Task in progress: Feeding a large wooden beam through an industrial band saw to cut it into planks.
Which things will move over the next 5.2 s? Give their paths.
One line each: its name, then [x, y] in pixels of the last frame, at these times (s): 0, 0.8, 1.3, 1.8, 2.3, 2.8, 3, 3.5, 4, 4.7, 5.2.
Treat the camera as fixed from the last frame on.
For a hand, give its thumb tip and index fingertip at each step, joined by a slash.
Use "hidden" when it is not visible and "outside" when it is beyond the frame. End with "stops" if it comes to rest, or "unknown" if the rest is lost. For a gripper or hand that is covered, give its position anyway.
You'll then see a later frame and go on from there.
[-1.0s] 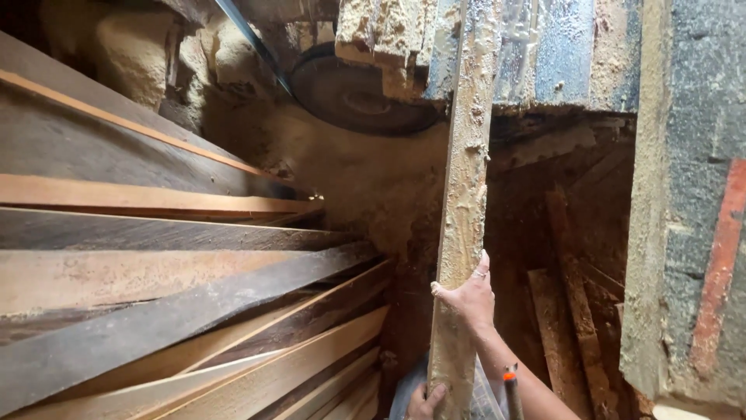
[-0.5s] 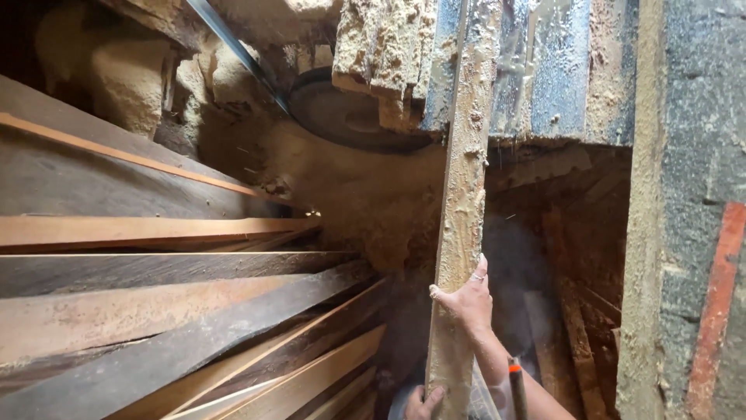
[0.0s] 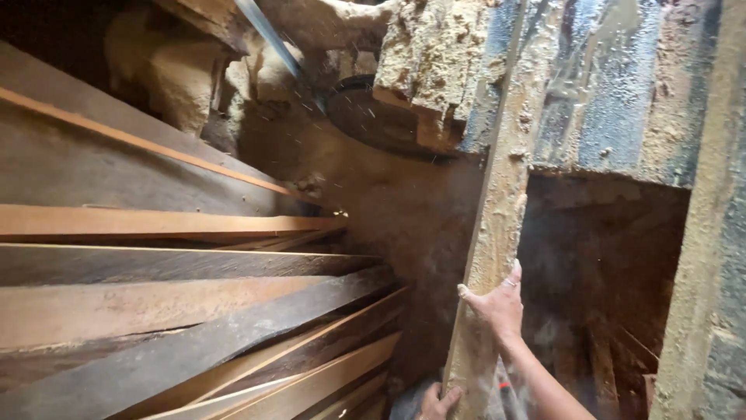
long sawdust-covered wooden beam: [501, 210] [497, 236] [504, 206] [509, 178] [515, 155] [520, 133] [520, 118] [519, 109] [519, 143] [524, 126] [528, 114]
left hand: [458, 389]/[452, 388] [458, 386]/[458, 383] [465, 352]/[463, 355] [472, 318]/[466, 329] [481, 284]/[477, 295] [487, 254]/[484, 267] [492, 238]/[486, 251] [493, 212]/[490, 228] [469, 256]/[480, 235] [476, 224]/[487, 205] [489, 200]/[494, 184]
right hand: [461, 287]/[519, 261] [470, 355]/[474, 354] [476, 318]/[481, 326] [487, 277]/[494, 275] [498, 242]/[503, 240] [504, 209]/[510, 210] [506, 196]/[508, 201] [509, 182]/[509, 187] [508, 241]/[522, 225] [516, 205]/[528, 193] [518, 190]/[534, 175]

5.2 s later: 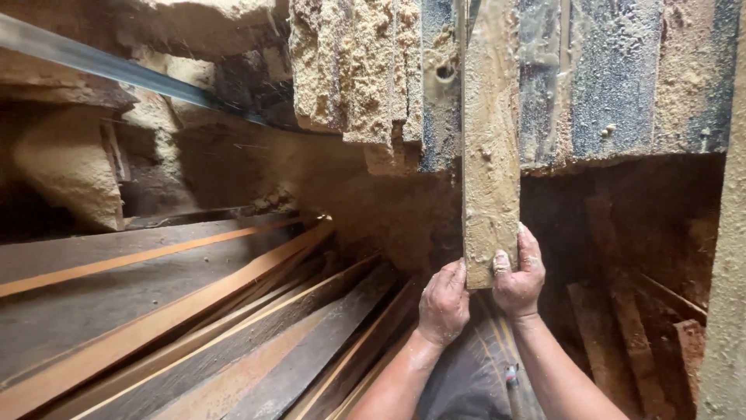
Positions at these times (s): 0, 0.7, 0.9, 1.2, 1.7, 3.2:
long sawdust-covered wooden beam: [491, 146] [495, 133] [495, 130] [496, 127] [497, 121] [489, 82]
left hand: [464, 282]/[465, 260] [468, 248]/[468, 225] [471, 241]/[468, 217] [472, 231]/[469, 208] [470, 218]/[470, 190] [475, 211]/[459, 187]
right hand: [498, 251]/[515, 228] [502, 215]/[519, 190] [503, 207]/[520, 182] [504, 196]/[521, 172] [506, 179]/[523, 156] [488, 155]/[506, 128]

